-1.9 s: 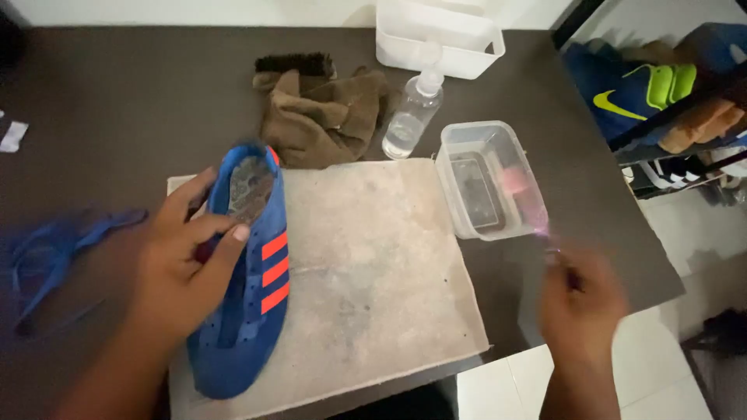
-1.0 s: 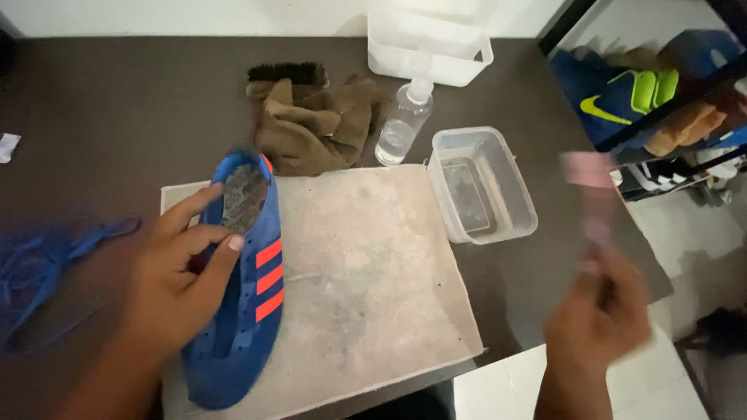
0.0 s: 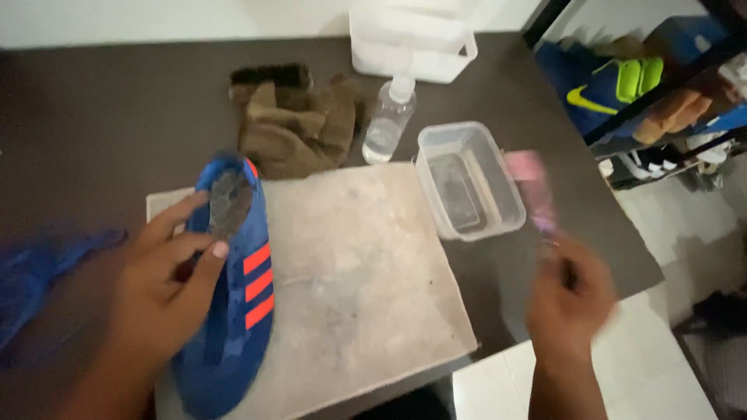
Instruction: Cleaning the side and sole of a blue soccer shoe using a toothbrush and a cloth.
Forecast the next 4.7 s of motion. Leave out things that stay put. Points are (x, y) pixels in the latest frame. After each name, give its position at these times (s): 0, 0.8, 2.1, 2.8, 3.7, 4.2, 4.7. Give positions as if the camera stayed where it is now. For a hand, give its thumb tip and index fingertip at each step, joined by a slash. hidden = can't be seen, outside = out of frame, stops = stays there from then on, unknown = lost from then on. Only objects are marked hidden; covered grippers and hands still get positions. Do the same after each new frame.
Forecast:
blue soccer shoe with orange stripes: (226, 285) (219, 274) (207, 278) (199, 281) stops
pink and purple toothbrush: (545, 224) (410, 261) (234, 272) (252, 264) (257, 247) (258, 256) (266, 258)
left hand: (218, 247)/(224, 249) (227, 233)/(227, 237) (213, 244)/(211, 257) (208, 246)/(207, 260) (210, 245)/(206, 262) (214, 247)/(206, 261) (205, 245)/(204, 260)
right hand: (551, 252)/(551, 242) (427, 252)/(428, 252) (235, 227)/(259, 234) (254, 216)/(274, 218) (268, 197)/(281, 200) (273, 204)/(284, 211) (270, 213)/(286, 215)

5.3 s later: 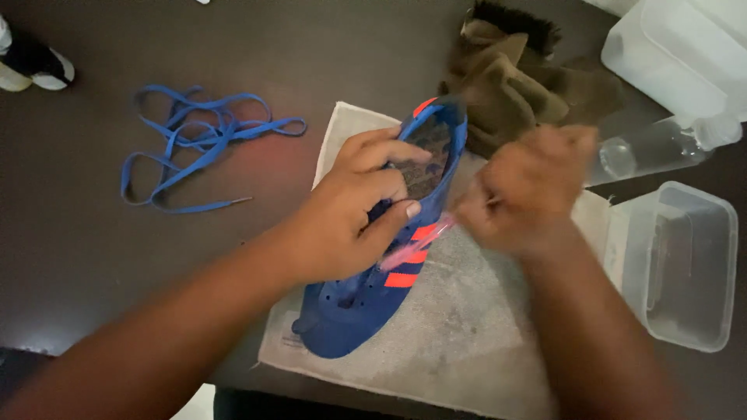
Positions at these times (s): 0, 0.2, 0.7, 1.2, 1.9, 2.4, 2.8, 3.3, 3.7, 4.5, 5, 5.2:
pink and purple toothbrush: (441, 228) (411, 267) (411, 264) (432, 238) (411, 270) (406, 269) (427, 244) (408, 265) (442, 228) (430, 243) (412, 270) (429, 246)
right hand: (483, 179)/(499, 196) (447, 217)/(454, 238) (438, 219)/(443, 235) (480, 190)/(492, 203) (439, 217)/(444, 239) (444, 216)/(442, 237) (470, 189)/(483, 206) (455, 207)/(469, 226) (496, 178)/(504, 196) (446, 208)/(473, 204) (444, 214)/(453, 238) (458, 200)/(485, 206)

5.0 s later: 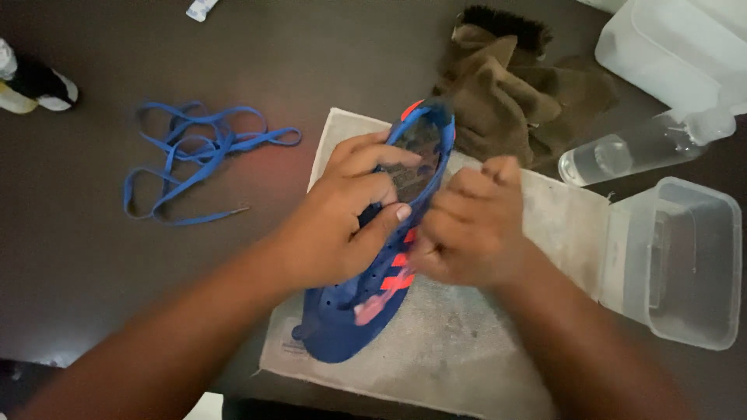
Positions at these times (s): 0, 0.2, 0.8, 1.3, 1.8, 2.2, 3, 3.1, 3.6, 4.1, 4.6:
blue soccer shoe with orange stripes: (381, 237) (380, 236) (381, 235) (375, 244) (374, 254) (369, 251) (370, 245) stops
pink and purple toothbrush: (405, 274) (421, 250) (410, 266) (459, 303) (450, 370) stops
brown cloth: (514, 99) (514, 99) (514, 99) (514, 99) (514, 99) (512, 93) (495, 186) (493, 185) (492, 188) (483, 199) (484, 198)
right hand: (436, 217)/(446, 241) (448, 203)/(477, 208) (446, 214)/(447, 235) (475, 250)/(487, 259) (502, 133)/(539, 79) (580, 76)/(582, 85) (387, 291)/(381, 284) (393, 292)/(384, 284) (383, 299)/(365, 292) (374, 319)/(359, 316) (385, 310)/(361, 308)

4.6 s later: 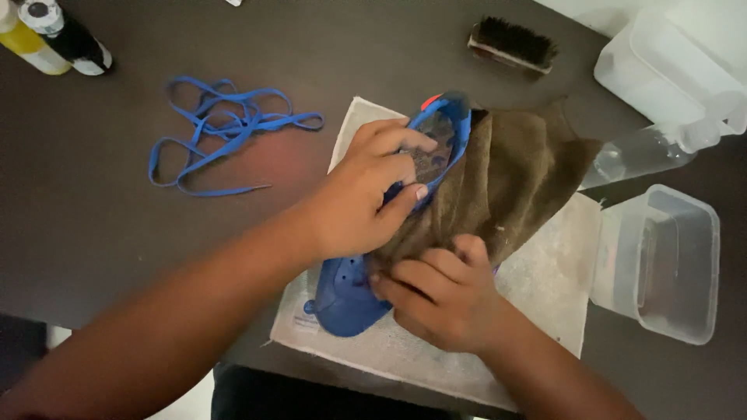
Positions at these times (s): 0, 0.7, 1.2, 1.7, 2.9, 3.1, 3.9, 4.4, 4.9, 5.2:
brown cloth: (502, 182) (511, 175) (514, 172) (519, 170) (510, 175) stops
right hand: (402, 282)/(379, 280) (392, 278)/(384, 267) (409, 261)/(389, 255) (415, 250)/(406, 252) (419, 277)/(399, 277) (410, 277)/(396, 281) (408, 275)/(393, 278) (410, 278)/(393, 278) (422, 280)/(400, 277) (417, 286)/(393, 279)

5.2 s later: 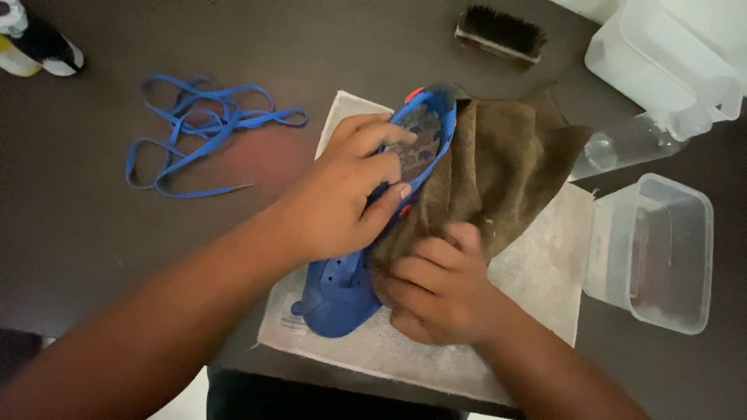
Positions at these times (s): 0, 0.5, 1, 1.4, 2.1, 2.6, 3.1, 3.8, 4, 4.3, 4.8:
brown cloth: (494, 171) (493, 169) (493, 167) (492, 167) (490, 168) (489, 171) (490, 169) (490, 167) (490, 166) (501, 181) (508, 163)
right hand: (403, 285)/(378, 278) (404, 286)/(381, 286) (398, 262)/(373, 261) (398, 256)/(376, 257) (381, 262)/(375, 260) (364, 288)/(353, 285) (372, 272)/(374, 271) (383, 250)/(380, 253) (433, 244)/(431, 247) (539, 221)/(535, 231) (484, 249)/(496, 260)

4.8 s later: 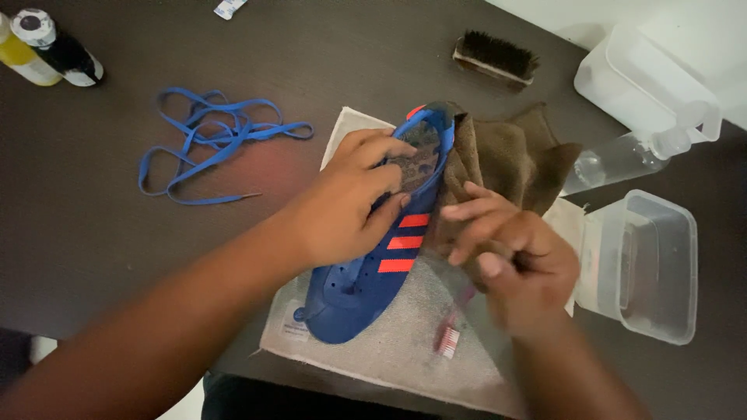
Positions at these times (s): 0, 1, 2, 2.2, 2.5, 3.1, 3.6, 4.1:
brown cloth: (504, 175) (495, 177) (493, 186) (494, 186) (493, 181) (501, 178) stops
right hand: (483, 255)/(493, 266) (388, 255)/(377, 264) (373, 279)/(362, 285) (380, 268)/(369, 277) (386, 264)/(375, 270) (403, 238)/(382, 241) (407, 235)/(390, 239) (392, 255)/(373, 262)

